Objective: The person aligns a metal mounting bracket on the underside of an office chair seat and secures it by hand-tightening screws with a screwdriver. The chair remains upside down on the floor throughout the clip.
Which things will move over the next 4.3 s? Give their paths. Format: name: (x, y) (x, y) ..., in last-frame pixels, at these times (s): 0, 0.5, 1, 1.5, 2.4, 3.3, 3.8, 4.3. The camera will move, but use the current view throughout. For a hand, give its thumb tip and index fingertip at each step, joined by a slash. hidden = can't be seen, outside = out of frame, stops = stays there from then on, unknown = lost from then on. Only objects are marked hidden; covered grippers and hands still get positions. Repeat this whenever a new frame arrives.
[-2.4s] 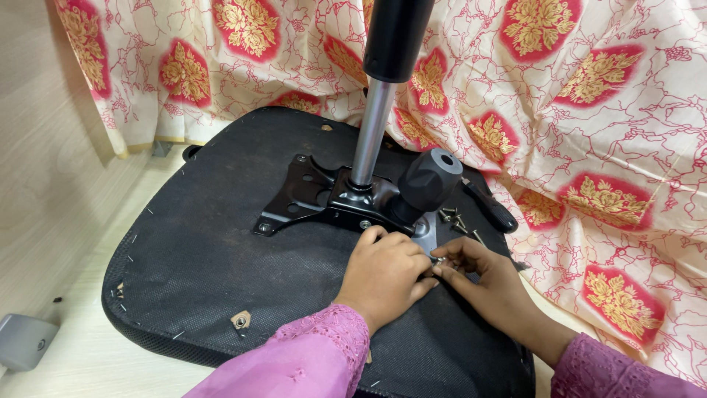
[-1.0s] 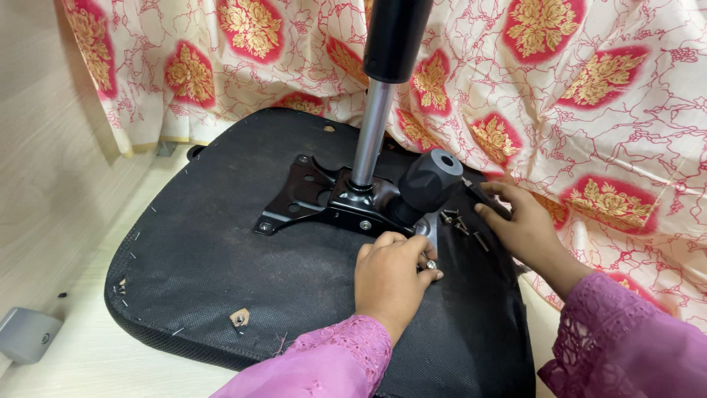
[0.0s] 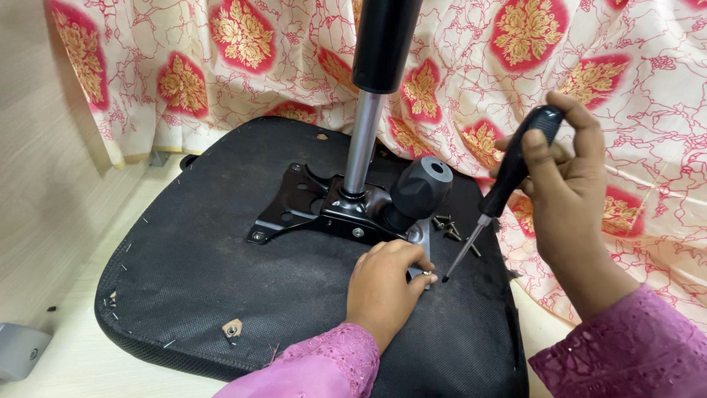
black-handled screwdriver: (496, 197) (477, 196) (479, 196) (476, 199) (473, 197) (467, 195) stops
right hand: (533, 133)/(553, 97) (507, 146)/(533, 100) (502, 150)/(533, 101) (493, 156)/(523, 105) (492, 156)/(521, 106) (510, 128)/(509, 102) (525, 126)/(515, 112) (515, 125)/(505, 108)

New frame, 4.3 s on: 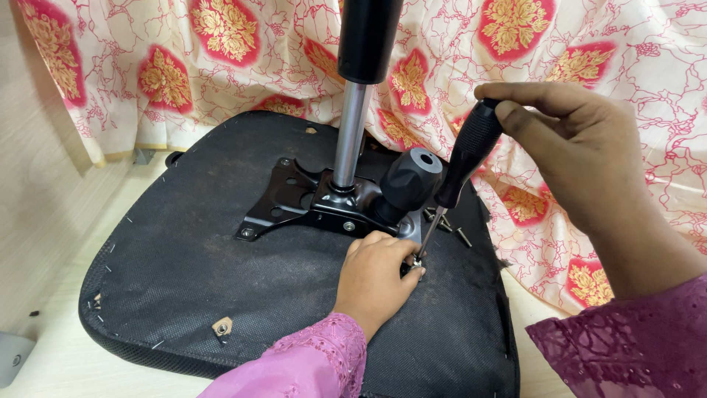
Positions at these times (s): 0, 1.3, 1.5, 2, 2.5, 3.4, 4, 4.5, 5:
right hand: (503, 115)/(493, 98) (488, 106)/(499, 101) (497, 117)/(487, 99) (498, 113)/(482, 98) (487, 121)/(475, 100) (491, 121)/(482, 104) (482, 125)/(493, 115) (477, 134)/(486, 115) (487, 125)/(493, 114)

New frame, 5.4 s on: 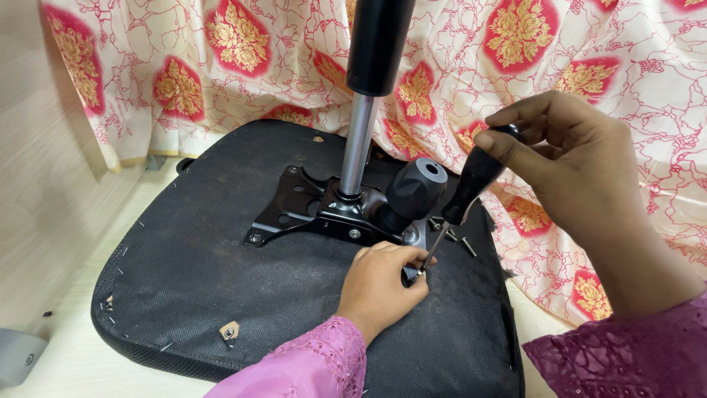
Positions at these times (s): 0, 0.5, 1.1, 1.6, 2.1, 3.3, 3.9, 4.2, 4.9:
right hand: (484, 136)/(493, 120) (494, 133)/(508, 120) (509, 125)/(498, 116) (504, 122)/(498, 116) (514, 132)/(506, 123) (499, 139)/(510, 125) (506, 133)/(511, 124) (495, 141)/(504, 127) (504, 126)/(506, 125)

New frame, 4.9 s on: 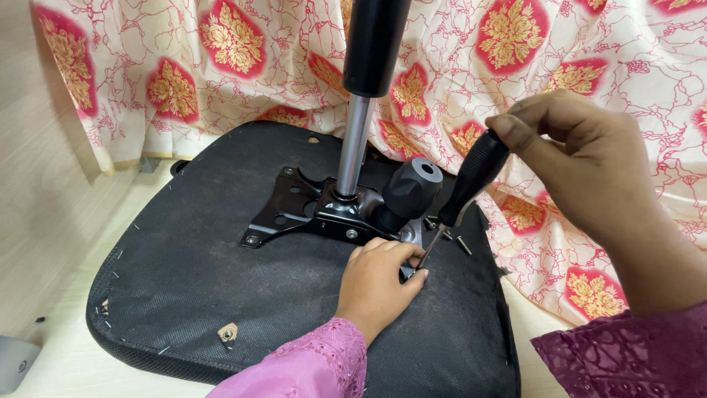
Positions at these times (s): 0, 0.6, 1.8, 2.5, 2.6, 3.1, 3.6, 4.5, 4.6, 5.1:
right hand: (500, 127)/(501, 127) (504, 141)/(500, 127) (497, 141)/(503, 130) (482, 151)/(497, 125) (489, 148)/(499, 127) (496, 145)/(487, 128) (497, 148)/(480, 118) (492, 158)/(483, 127) (481, 157)/(483, 120) (480, 169)/(480, 134)

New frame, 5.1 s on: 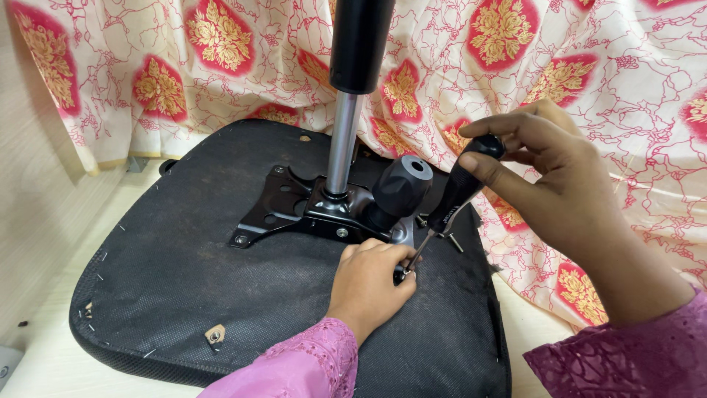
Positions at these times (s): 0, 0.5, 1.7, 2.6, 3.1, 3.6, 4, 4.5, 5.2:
black-handled screwdriver: (447, 207) (481, 196) (494, 233) (489, 234) (523, 226) (496, 193) (457, 215) (448, 207) (444, 207)
left hand: (412, 273)/(414, 264) (412, 275)/(415, 253) (417, 280)/(408, 201) (420, 279)/(422, 254) (422, 282)/(416, 265) (419, 277)/(413, 268) (422, 276)/(416, 274) (417, 278)/(410, 268) (414, 278)/(409, 268)
right hand: (469, 167)/(470, 131) (507, 177)/(541, 137) (538, 255)/(511, 250) (528, 252)/(506, 250) (576, 198)/(603, 191) (529, 156)/(577, 119) (468, 192)/(497, 142) (475, 177)/(481, 128) (466, 179)/(472, 132)

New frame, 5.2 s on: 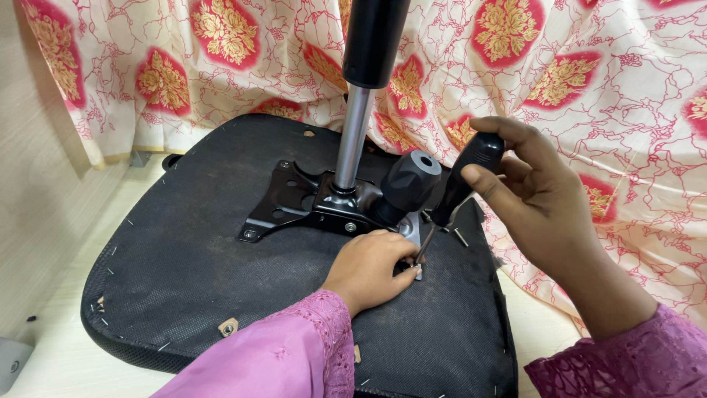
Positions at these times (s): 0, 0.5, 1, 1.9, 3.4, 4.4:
right hand: (473, 174)/(480, 128) (472, 149)/(483, 126) (477, 143)/(488, 129) (484, 141)/(491, 128) (505, 136)/(493, 124) (493, 148)/(490, 128)

